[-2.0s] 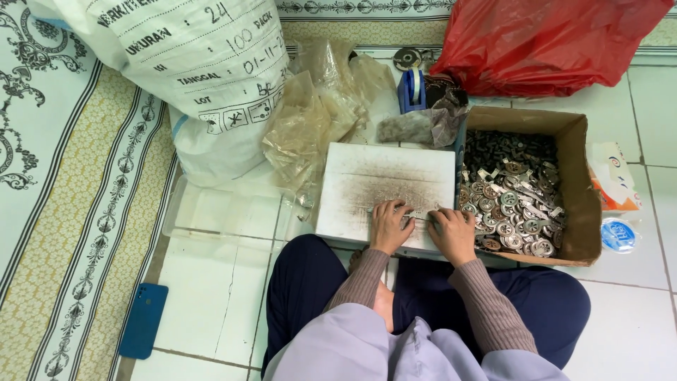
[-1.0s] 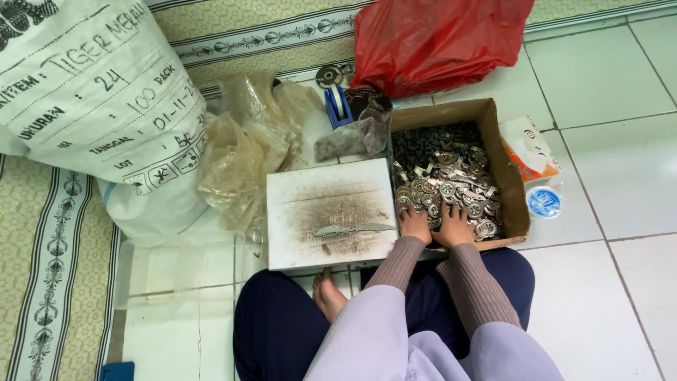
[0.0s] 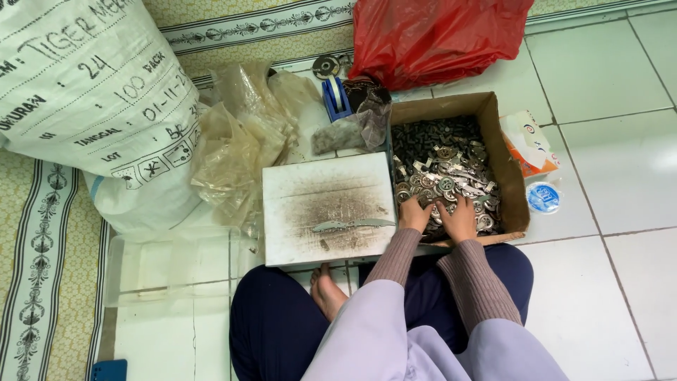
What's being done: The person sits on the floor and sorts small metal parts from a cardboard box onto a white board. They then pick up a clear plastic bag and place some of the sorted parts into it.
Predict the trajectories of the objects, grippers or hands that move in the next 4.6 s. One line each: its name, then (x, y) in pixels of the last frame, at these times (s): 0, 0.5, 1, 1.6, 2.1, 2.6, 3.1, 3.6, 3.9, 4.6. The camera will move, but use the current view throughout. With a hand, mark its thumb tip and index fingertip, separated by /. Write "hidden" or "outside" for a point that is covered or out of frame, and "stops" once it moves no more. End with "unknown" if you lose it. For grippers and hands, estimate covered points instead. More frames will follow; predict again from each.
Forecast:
flat metal blade: hidden hidden hidden hidden hidden hidden hidden hidden (470, 194) (389, 211)
left hand: (431, 206)/(418, 198) (425, 207)/(423, 200) (418, 226)/(411, 200) (417, 221)/(412, 195) (420, 218)/(413, 198) (422, 212)/(427, 203) (415, 217)/(416, 213) (421, 209)/(424, 203) (422, 206)/(423, 204) (380, 211)/(377, 211)
right hand: (437, 203)/(455, 195) (425, 225)/(447, 209) (426, 224)/(446, 209) (437, 210)/(445, 207) (448, 197)/(461, 188) (434, 196)/(429, 186) (409, 195)/(411, 194) (422, 192)/(424, 191) (459, 193)/(465, 186) (399, 212)/(394, 207)

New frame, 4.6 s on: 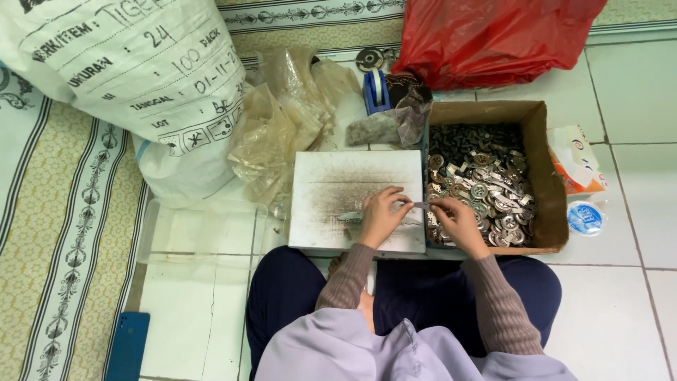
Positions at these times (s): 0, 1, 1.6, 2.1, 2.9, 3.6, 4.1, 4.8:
flat metal blade: (421, 205) (393, 213) (397, 214) (397, 212) (393, 208) stops
left hand: (413, 203)/(410, 203) (391, 216)/(383, 212) (392, 221)/(388, 213) (396, 221)/(393, 205) (445, 223)/(441, 210) (439, 223)/(440, 227) (458, 194)/(450, 187) (458, 186)/(451, 177)
right hand: (432, 207)/(427, 202) (405, 221)/(405, 211) (409, 218)/(407, 210) (407, 219)/(406, 204) (448, 221)/(449, 212) (445, 223)/(458, 204) (476, 197)/(483, 190) (468, 196)/(474, 186)

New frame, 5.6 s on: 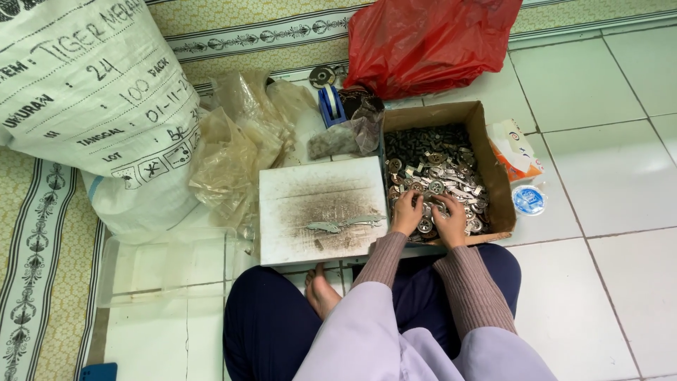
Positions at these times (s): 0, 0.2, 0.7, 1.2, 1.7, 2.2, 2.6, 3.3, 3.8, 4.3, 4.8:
flat metal blade: (429, 200) (429, 202) (427, 207) (361, 221) (361, 225) (361, 225) (360, 224) (360, 224) (360, 224) (360, 224) hidden
flat metal blade: hidden hidden hidden hidden hidden hidden hidden hidden hidden (428, 202) (388, 201)
left hand: (422, 197)/(421, 195) (426, 199)/(425, 198) (422, 204)/(421, 205) (354, 222)/(349, 222) (358, 231)/(352, 222) (391, 216)/(386, 202) (423, 216)/(420, 197) (407, 215)/(408, 211) (421, 204)/(418, 200) (426, 204)/(419, 190) (386, 205)/(384, 199)
right hand: (432, 206)/(433, 195) (428, 206)/(429, 198) (431, 208)/(431, 201) (369, 225)/(366, 217) (366, 233)/(365, 219) (412, 202)/(409, 190) (413, 222)/(417, 198) (422, 218)/(426, 213) (427, 209)/(433, 203) (435, 199)/(432, 194) (397, 213)/(395, 201)

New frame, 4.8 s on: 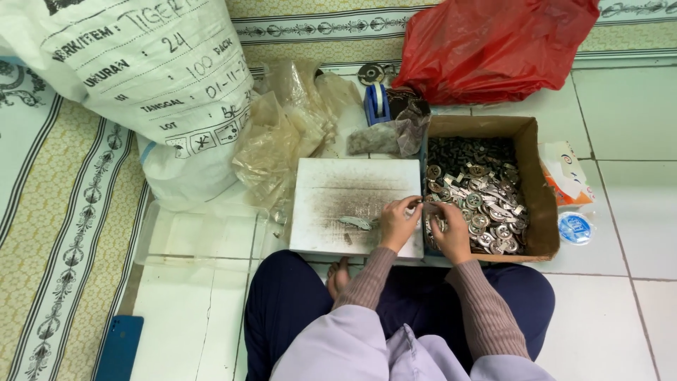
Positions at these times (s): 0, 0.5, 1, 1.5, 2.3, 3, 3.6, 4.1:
flat metal blade: (422, 202) (390, 220) (388, 223) (380, 223) (372, 224) (365, 227) stops
left hand: (421, 205)/(420, 199) (389, 223)/(386, 213) (389, 228)/(386, 218) (361, 231)/(360, 217) (356, 228)/(352, 210) (273, 198)/(265, 196) (281, 198)/(283, 196) (285, 192)/(274, 179)
right hand: (431, 215)/(431, 202) (400, 228)/(398, 216) (400, 231)/(398, 218) (399, 231)/(397, 218) (391, 228)/(392, 212) (279, 195)/(275, 188) (280, 180)/(276, 166) (295, 178)/(292, 184)

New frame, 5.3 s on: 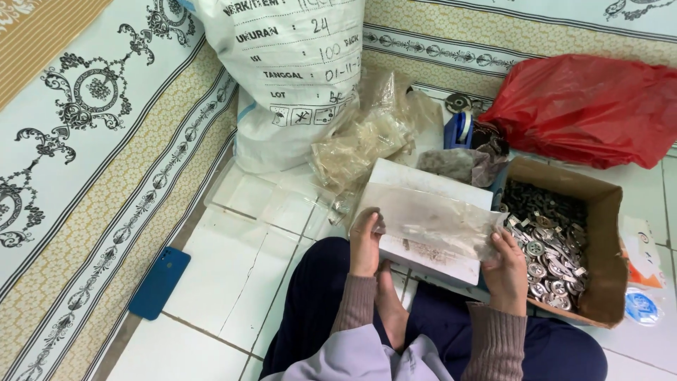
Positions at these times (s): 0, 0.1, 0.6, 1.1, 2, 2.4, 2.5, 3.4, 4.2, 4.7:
clear plastic bag: (436, 221) (436, 223) (440, 249) (442, 245) (374, 208) (401, 217) (396, 219) (404, 223) (380, 206) (409, 199)
pointed metal blade: hidden hidden hidden hidden hidden hidden hidden hidden (414, 235) (443, 228)
left hand: (376, 213)/(378, 210) (373, 219)/(372, 213) (390, 231)/(391, 229) (389, 230)/(392, 228) (366, 224)/(354, 219) (406, 244)/(406, 245) (403, 243)/(405, 250) (415, 256)/(411, 254) (358, 228)/(355, 228) (404, 221)/(403, 220)
right hand: (494, 235)/(496, 227) (501, 241)/(501, 232) (514, 249)/(511, 244) (520, 236)/(519, 234) (447, 243)/(445, 232) (414, 257)/(414, 245) (409, 263)/(411, 247) (426, 253)/(421, 247) (412, 240)/(412, 230) (433, 229)/(436, 223)

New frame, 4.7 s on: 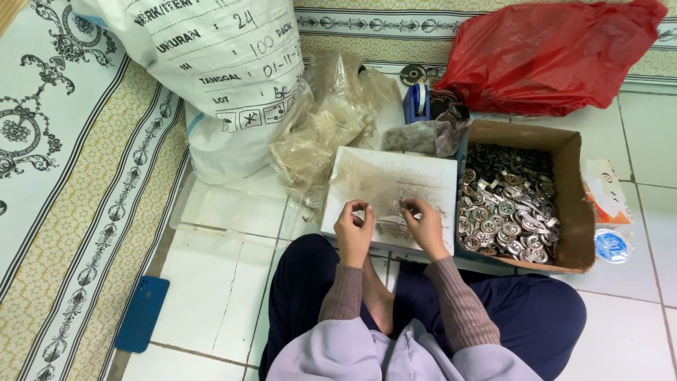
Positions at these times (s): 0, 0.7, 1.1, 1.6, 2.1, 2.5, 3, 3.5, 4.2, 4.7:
clear plastic bag: (366, 185) (393, 195) (393, 195) (391, 194) (338, 169) (384, 204) (368, 197) (370, 198) (376, 203) (359, 186)
pointed metal blade: (408, 206) (425, 215) (417, 214) (431, 215) (449, 212) (421, 213) (434, 218) (431, 217) hidden hidden
left hand: (365, 208)/(364, 207) (399, 221)/(397, 220) (398, 222)/(397, 221) (383, 213)/(383, 212) (362, 175)/(359, 174) (406, 216)/(405, 215) (353, 188)/(352, 186) (390, 198)/(389, 197) (393, 205)/(390, 205) (345, 178)/(342, 178)
right hand: (399, 209)/(401, 203) (437, 214)/(435, 217) (418, 215)/(421, 207) (440, 217)/(446, 212) (462, 216)/(467, 213) (427, 213)/(432, 208) (443, 216)/(445, 213) (441, 216)/(445, 212) (434, 218)/(431, 211) (379, 233)/(385, 212)

